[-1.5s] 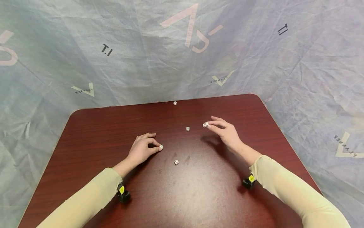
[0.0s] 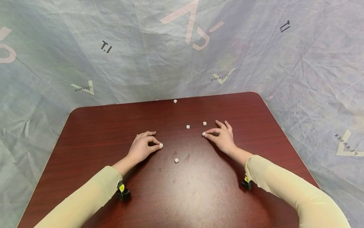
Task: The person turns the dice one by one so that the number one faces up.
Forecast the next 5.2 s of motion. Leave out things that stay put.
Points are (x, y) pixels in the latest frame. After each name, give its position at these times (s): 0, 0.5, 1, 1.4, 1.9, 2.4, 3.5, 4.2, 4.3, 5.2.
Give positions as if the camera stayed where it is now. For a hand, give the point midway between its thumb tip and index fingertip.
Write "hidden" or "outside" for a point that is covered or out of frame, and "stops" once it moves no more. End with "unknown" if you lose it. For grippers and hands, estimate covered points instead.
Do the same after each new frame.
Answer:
small white die: (204, 134) (205, 134) (205, 135) (205, 134) (205, 135) (205, 135) (205, 134) (206, 127) (206, 126) (203, 134)
right hand: (206, 135) (208, 136) (208, 135) (210, 134) (207, 135) (206, 135) (206, 136) (208, 127) (208, 127) (205, 135)

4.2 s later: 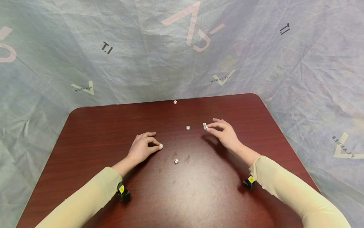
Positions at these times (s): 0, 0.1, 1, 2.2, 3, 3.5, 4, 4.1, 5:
small white die: (206, 128) (206, 127) (203, 134) stops
right hand: (207, 128) (208, 128) (205, 135) stops

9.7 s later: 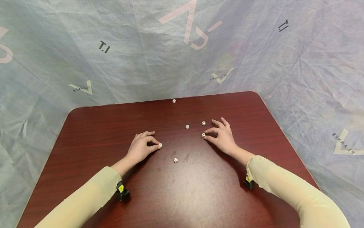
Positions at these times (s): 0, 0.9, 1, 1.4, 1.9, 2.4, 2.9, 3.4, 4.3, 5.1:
small white die: (204, 135) (204, 135) (204, 134) (209, 129) (211, 122) (210, 119) (209, 122) stops
right hand: (206, 136) (205, 136) (206, 136) (211, 131) (213, 124) (212, 121) (211, 123) (211, 124) (211, 124) (215, 119)

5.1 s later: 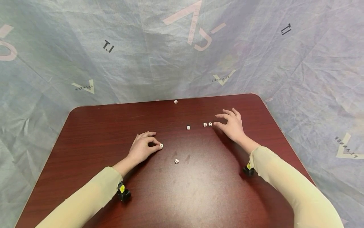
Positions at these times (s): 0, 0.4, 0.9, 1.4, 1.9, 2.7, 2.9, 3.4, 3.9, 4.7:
small white die: (177, 161) (177, 161) (177, 161) (177, 161) (177, 161) (177, 160) (177, 159) (190, 144) (207, 131) (208, 140)
right hand: (216, 120) (216, 119) (201, 128) (185, 149) (178, 160) (178, 161) (178, 160) (192, 145) (208, 132) (209, 141)

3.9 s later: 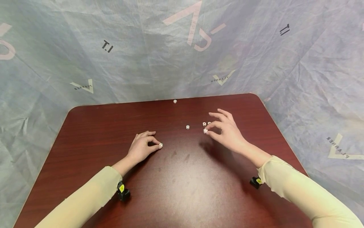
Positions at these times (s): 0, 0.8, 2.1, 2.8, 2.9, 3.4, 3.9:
small white die: (205, 131) (206, 139) (205, 141) (206, 141) (206, 141) (206, 141) (203, 139)
right hand: (207, 132) (208, 141) (207, 141) (207, 142) (207, 142) (207, 142) (204, 140)

